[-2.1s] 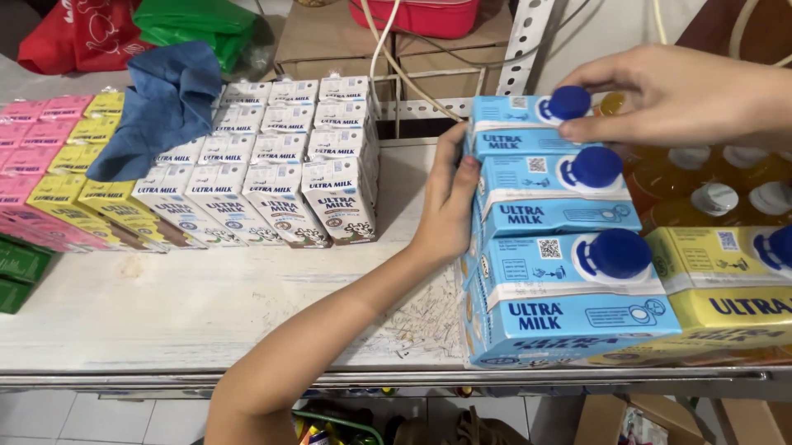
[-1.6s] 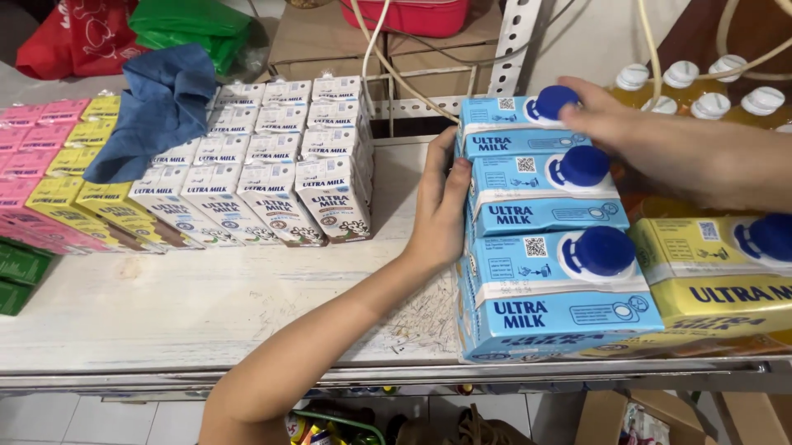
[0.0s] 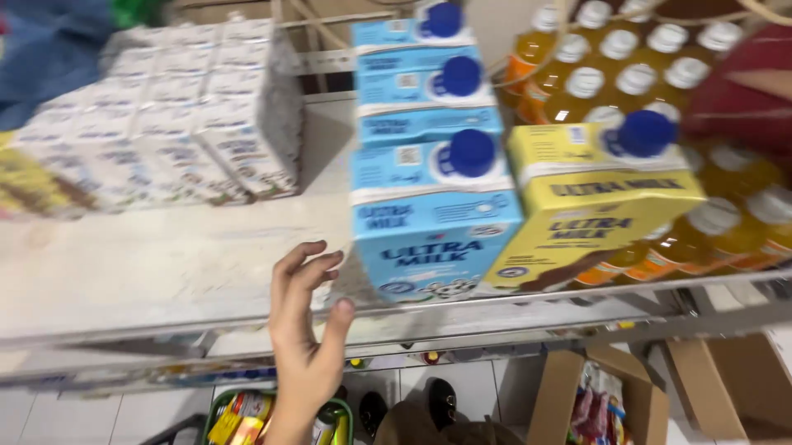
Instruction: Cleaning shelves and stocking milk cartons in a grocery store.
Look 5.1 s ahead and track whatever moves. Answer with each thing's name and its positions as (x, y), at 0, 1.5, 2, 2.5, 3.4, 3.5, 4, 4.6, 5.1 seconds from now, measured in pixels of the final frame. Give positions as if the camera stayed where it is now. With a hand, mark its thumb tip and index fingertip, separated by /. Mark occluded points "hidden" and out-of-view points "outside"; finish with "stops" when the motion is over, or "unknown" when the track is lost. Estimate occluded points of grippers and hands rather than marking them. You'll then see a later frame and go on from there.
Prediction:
blue cloth: (43, 56) hidden hidden (374, 400) (358, 391) (345, 401) outside outside outside
red checked cloth: hidden outside (170, 392) (260, 300) (264, 288) stops
left hand: (348, 298)/(338, 260) outside (166, 425)/(121, 405) (261, 343)/(233, 315) (298, 365)/(274, 342) (309, 418)/(312, 384) outside outside outside

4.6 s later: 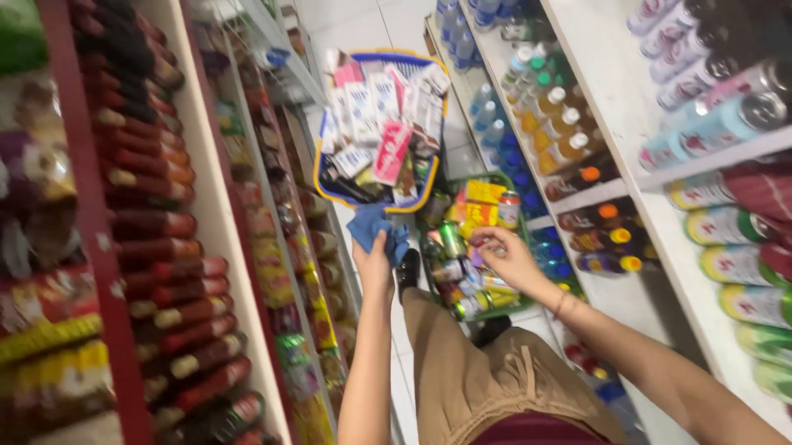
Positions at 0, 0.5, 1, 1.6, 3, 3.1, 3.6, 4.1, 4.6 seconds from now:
blue cloth: (375, 230) (333, 121) (336, 106) (387, 65) outside outside (736, 319) outside (695, 319)
white Ultra Milk carton: (359, 114) (359, 114) (345, 102) (456, 176) (710, 377) (738, 391) (772, 364) (666, 334) outside
pink drink carton: (391, 152) (397, 159) (389, 152) hidden (469, 148) stops
left hand: (383, 228)/(370, 214) (348, 139)/(334, 115) (367, 118)/(332, 95) (397, 123)/(399, 72) (761, 379)/outside (755, 398)/outside (654, 326)/(706, 317) (756, 332)/outside (645, 306)/(664, 308)
right hand: (480, 249)/(475, 233) (402, 162)/(422, 144) (390, 149)/(417, 129) (469, 161)/(464, 154) (754, 378)/(748, 338) outside outside (727, 326)/(703, 300) outside

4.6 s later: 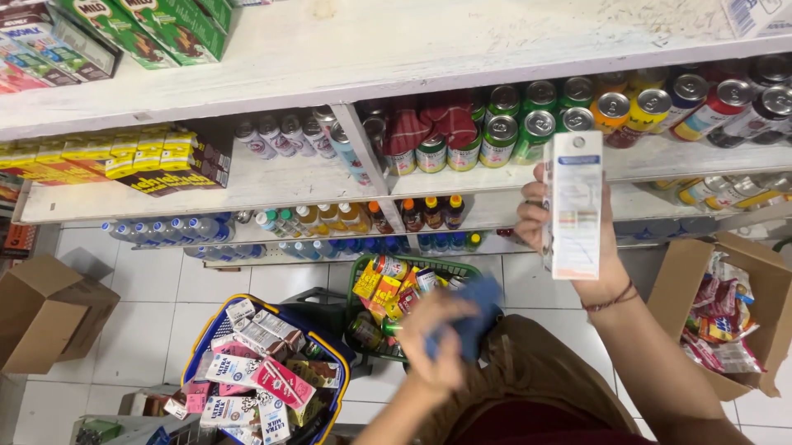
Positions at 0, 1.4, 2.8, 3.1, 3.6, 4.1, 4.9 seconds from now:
blue cloth: (470, 315) (525, 318) (145, 74) (141, 81) stops
red checked cloth: (431, 126) (431, 126) (431, 126) (456, 134) (576, 175) (582, 236) (541, 347)
white Ultra Milk carton: (574, 205) (602, 212) (604, 241) (604, 248) (576, 272) (576, 262) (575, 238)
left hand: (457, 328)/(471, 300) (540, 351)/(543, 309) (231, 97)/(210, 91) (473, 153)/(451, 108) (547, 235)/(536, 178) (564, 288)/(548, 190) (505, 337)/(503, 315)
right hand: (599, 172)/(543, 179) (667, 209)/(612, 148) (583, 259)/(595, 209) (610, 247)/(579, 219) (590, 240)/(550, 240) (587, 242)/(550, 217) (634, 221)/(560, 190)

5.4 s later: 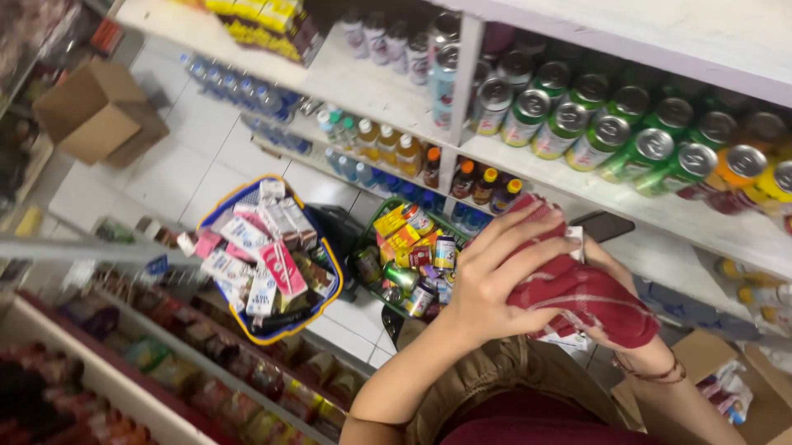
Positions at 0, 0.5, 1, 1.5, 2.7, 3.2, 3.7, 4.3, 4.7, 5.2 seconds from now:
red checked cloth: (572, 282) (590, 341) (524, 366) (409, 396) (249, 138) hidden hidden hidden hidden hidden
white Ultra Milk carton: (572, 284) (646, 204) (558, 225) (525, 297) (505, 209) (541, 245) (503, 233) (407, 233) (408, 226) (413, 207)
black barcode scanner: hidden (292, 329) (292, 329) (292, 329) hidden hidden hidden (302, 334) (301, 340) (227, 320)
left hand: (558, 297)/(555, 240) (594, 340)/(587, 294) (561, 350)/(561, 330) (479, 325)/(430, 297) (281, 166)/(246, 109) unknown
right hand: (556, 302)/(556, 243) (688, 214)/(621, 181) (629, 246)/(547, 175) (534, 226)/(506, 219) (546, 187)/(501, 171) (572, 222)/(548, 211) (527, 209)/(500, 207) (424, 194)/(393, 190) (425, 189)/(394, 190) (446, 170)/(393, 172)

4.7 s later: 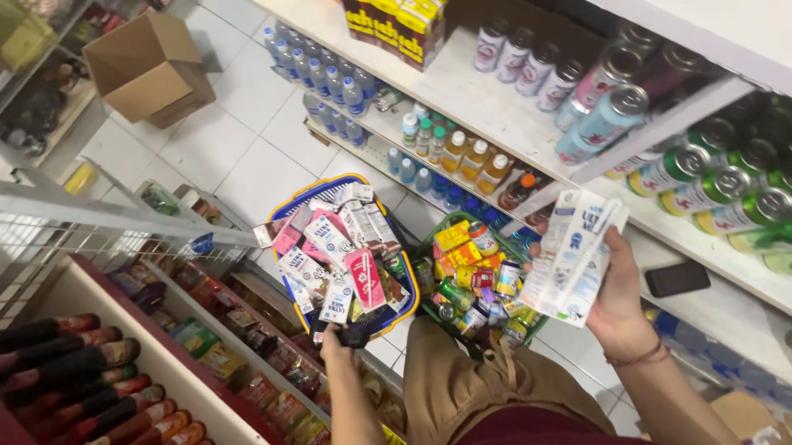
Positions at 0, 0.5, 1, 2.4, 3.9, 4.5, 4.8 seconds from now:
white Ultra Milk carton: (573, 256) (614, 239) (635, 205) outside outside outside outside
black barcode scanner: (353, 331) (304, 306) (471, 289) outside outside stops
left hand: (337, 320)/(337, 321) (329, 317)/(287, 310) (486, 328)/(440, 254) outside outside outside (321, 161)/(315, 139)
right hand: (610, 222)/(557, 212) (659, 210)/(583, 197) (647, 191)/(600, 165) (776, 314)/(736, 270) outside outside (597, 98)/(621, 78)

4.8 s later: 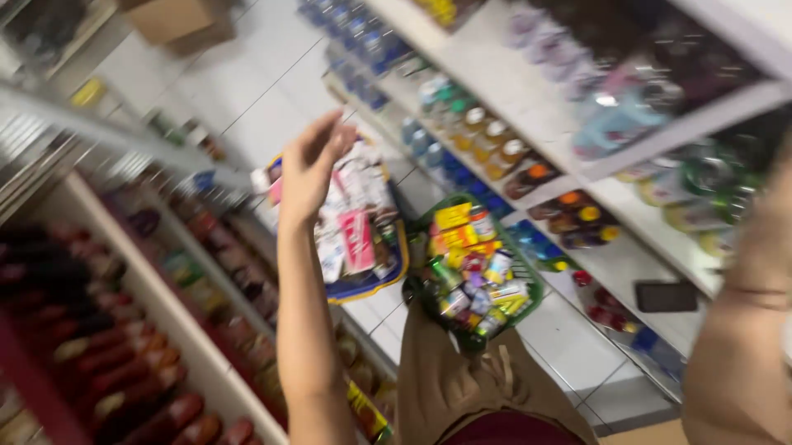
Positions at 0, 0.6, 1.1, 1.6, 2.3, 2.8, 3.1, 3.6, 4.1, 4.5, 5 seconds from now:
blue cloth: outside outside outside outside outside outside outside outside outside (736, 342) outside
white Ultra Milk carton: hidden (346, 252) (309, 256) (355, 264) (580, 293) (654, 280) (676, 271) (674, 272) (701, 294) outside outside
pink drink carton: (356, 240) (361, 239) (358, 246) hidden hidden (422, 219) stops
left hand: (350, 145)/(348, 120) (350, 263)/(332, 262) (305, 267)/(284, 268) (329, 239)/(325, 216) unknown
right hand: (665, 133)/(698, 117) (360, 244)/(370, 209) (358, 257)/(362, 218) (398, 225)/(379, 235) (612, 294)/(543, 271) (685, 287)/(614, 257) (714, 274)/(639, 243) (723, 270)/(647, 236) (764, 248)/(729, 201) outside/(791, 235) outside

